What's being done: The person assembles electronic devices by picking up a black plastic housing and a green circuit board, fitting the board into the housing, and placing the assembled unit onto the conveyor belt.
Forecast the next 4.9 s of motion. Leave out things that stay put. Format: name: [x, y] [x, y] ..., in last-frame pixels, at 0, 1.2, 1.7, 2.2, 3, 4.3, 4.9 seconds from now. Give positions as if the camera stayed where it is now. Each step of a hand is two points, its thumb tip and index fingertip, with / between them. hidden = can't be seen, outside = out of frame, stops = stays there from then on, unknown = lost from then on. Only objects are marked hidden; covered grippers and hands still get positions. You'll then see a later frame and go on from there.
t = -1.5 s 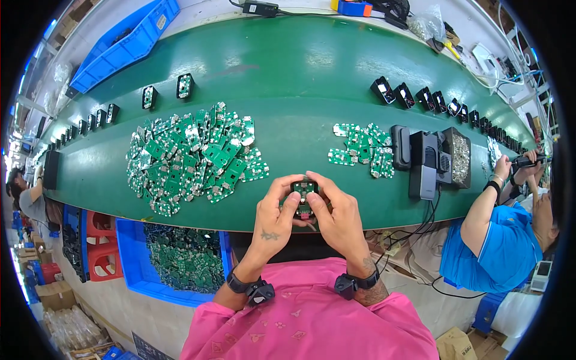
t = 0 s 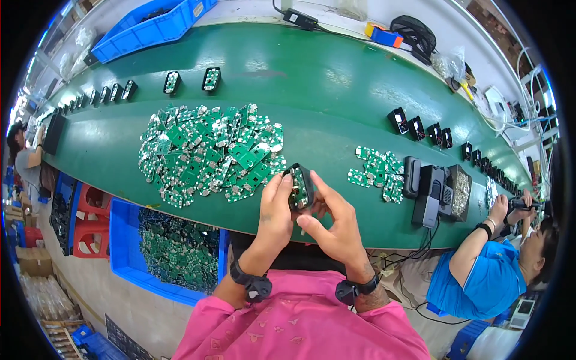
black housing with green circuit board: [299, 187] [320, 76] [316, 81] stops
black plastic housing: [398, 121] [398, 121] [397, 115] [310, 211] [317, 211] [327, 204] [332, 197]
green circuit board: hidden hidden hidden hidden [360, 208] [325, 213] [331, 214]
left hand: [288, 177]/[302, 175] [298, 199]/[297, 185] [308, 204]/[304, 187] [310, 220]/[311, 193] [322, 225]/[319, 223] [328, 218]/[321, 186] [321, 219]/[330, 188]
right hand: [304, 215]/[315, 172] [308, 90]/[311, 96] [386, 127]/[395, 115] [328, 206]/[334, 199] [363, 220]/[365, 219] [336, 216]/[335, 210] [338, 226]/[339, 223]

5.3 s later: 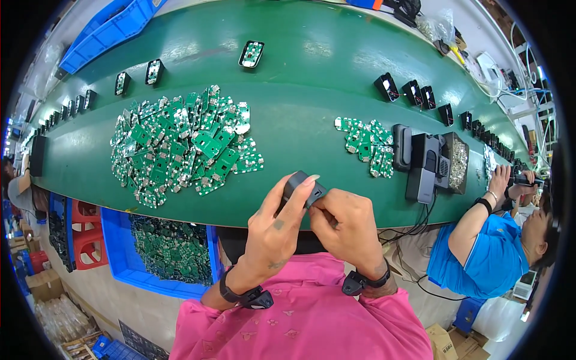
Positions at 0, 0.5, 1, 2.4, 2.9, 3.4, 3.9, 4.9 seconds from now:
black plastic housing: [303, 188] [291, 185] [288, 190] [287, 199] [284, 203] [279, 194] [242, 142] [268, 54]
black plastic housing: [387, 86] [387, 86] [387, 86] [387, 86] [387, 86] [387, 86] [387, 86] [359, 71]
green circuit board: [302, 197] [296, 195] [299, 194] [285, 206] [281, 209] [274, 196] [271, 136] [268, 53]
left hand: [299, 207]/[310, 179] [294, 203]/[292, 177] [295, 210]/[285, 169] [280, 195]/[280, 178] [277, 193]/[275, 174] [274, 192]/[270, 178] [247, 163]/[238, 148] [304, 194]/[287, 157]
right hand: [314, 209]/[317, 209] [304, 203]/[307, 202] [311, 197]/[311, 195] [296, 197]/[297, 176] [292, 203]/[293, 171] [286, 193]/[284, 171] [263, 159]/[252, 130] [359, 98]/[373, 83]

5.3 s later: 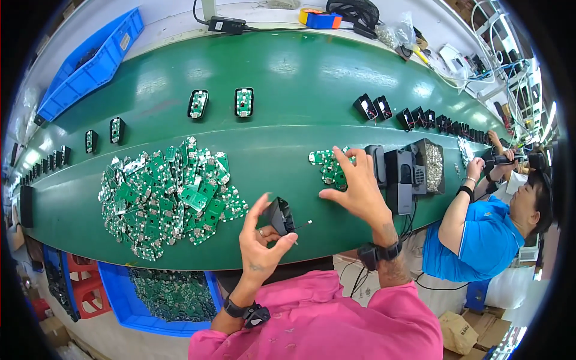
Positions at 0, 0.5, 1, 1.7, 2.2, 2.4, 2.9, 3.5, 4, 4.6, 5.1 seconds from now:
black plastic housing: [280, 216] [285, 228] [290, 225] [282, 214] [290, 221] [282, 218] [285, 228] [283, 238] [272, 233] [276, 229] [277, 225]
green circuit board: hidden [335, 208] [315, 225] [286, 220] [288, 231] [288, 225] [288, 240] [280, 252] [278, 240] [277, 246] [284, 244]
left hand: [296, 235]/[269, 199] [298, 240]/[271, 207] [302, 241]/[282, 207] [290, 231]/[274, 201] [293, 234]/[283, 206] [289, 235]/[273, 205] [283, 250]/[281, 215] [278, 258]/[282, 225] [274, 248]/[269, 220] [281, 251]/[273, 217] [279, 239]/[276, 216]
right hand: [327, 191]/[338, 153] [361, 212]/[319, 195] [338, 232]/[303, 211] [291, 239]/[302, 214] [293, 229]/[294, 222] [302, 229]/[304, 227] [298, 250]/[301, 248] [295, 256]/[298, 255] [285, 247]/[287, 245] [284, 250]/[287, 247] [288, 244]/[294, 249]

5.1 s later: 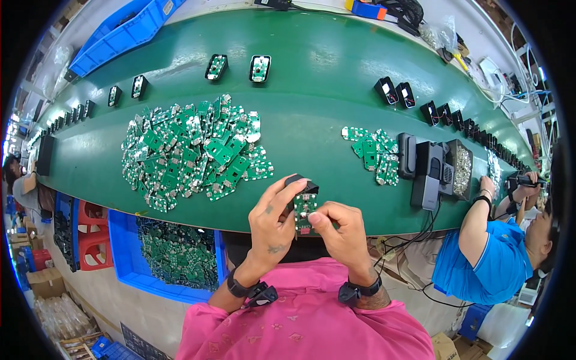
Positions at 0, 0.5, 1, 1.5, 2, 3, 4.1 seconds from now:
black plastic housing: [260, 68] [260, 68] [260, 68] [260, 68] [260, 68] [291, 69] [271, 60]
black plastic housing: [301, 191] [302, 192] [300, 196] [300, 196] [296, 206] [247, 53] [247, 53]
black plastic housing: [386, 91] [386, 91] [386, 91] [386, 91] [386, 91] [386, 91] [365, 84]
green circuit board: [260, 67] [260, 67] [260, 67] [260, 67] [260, 67] [291, 69] [271, 59]
green circuit board: [305, 213] [302, 198] [299, 198] [300, 198] [296, 206] [247, 53] [247, 53]
left hand: [301, 207]/[302, 181] [293, 207]/[294, 176] [292, 196]/[294, 179] [294, 193]/[295, 179] [289, 198]/[290, 183] [295, 187]/[295, 175] [311, 188]/[305, 169]
right hand: [310, 213]/[314, 220] [306, 204]/[313, 213] [305, 202]/[308, 179] [306, 203]/[307, 175] [304, 203]/[301, 177] [290, 72]/[296, 62] [369, 108]/[375, 87]

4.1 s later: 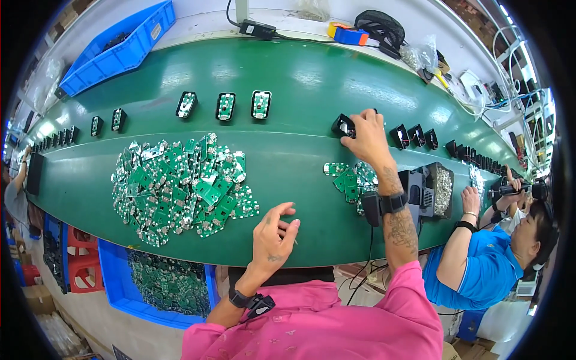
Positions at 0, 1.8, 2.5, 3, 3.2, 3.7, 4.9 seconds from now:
black plastic housing: [344, 127] [283, 222] [285, 224] [292, 224] [293, 225] [295, 221] [290, 223]
green circuit board: hidden [341, 209] [302, 235] [296, 229] stops
left hand: [295, 223]/[288, 204] [292, 237]/[290, 234] [288, 236]/[293, 232] [292, 237]/[285, 208] [294, 237]/[288, 207] [295, 237]/[289, 208] [284, 242]/[293, 214]
right hand: [349, 141]/[355, 119] [347, 205]/[347, 189] [311, 232]/[308, 241] [305, 233]/[308, 219] [303, 236]/[304, 220] [307, 231]/[310, 231] [298, 237]/[302, 237]

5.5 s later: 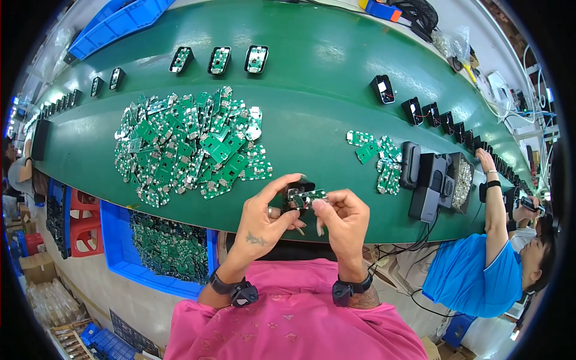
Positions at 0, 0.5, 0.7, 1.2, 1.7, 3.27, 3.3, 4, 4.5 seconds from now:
black plastic housing: [300, 194] [303, 189] [308, 191] [300, 195] [298, 196] [293, 63] stops
black plastic housing: [383, 89] [383, 89] [383, 89] [383, 89] [383, 89] [383, 89] [383, 89] [301, 195] [290, 190]
green circuit board: [308, 199] [306, 219] [306, 217] [302, 205] [298, 200] [293, 63] stops
left hand: [298, 215]/[296, 176] [299, 207]/[304, 178] [296, 204]/[303, 178] [285, 210]/[292, 180] [290, 196]/[290, 176] [285, 196]/[282, 180] [284, 196]/[281, 181] [303, 207]/[292, 170] [293, 199]/[292, 197]
right hand: [315, 203]/[315, 202] [311, 213]/[315, 225] [309, 213]/[310, 222] [304, 201]/[311, 213] [304, 196]/[308, 189] [303, 66]/[309, 61] [309, 66]/[319, 59] [294, 197]/[303, 181] [362, 158]/[375, 152]

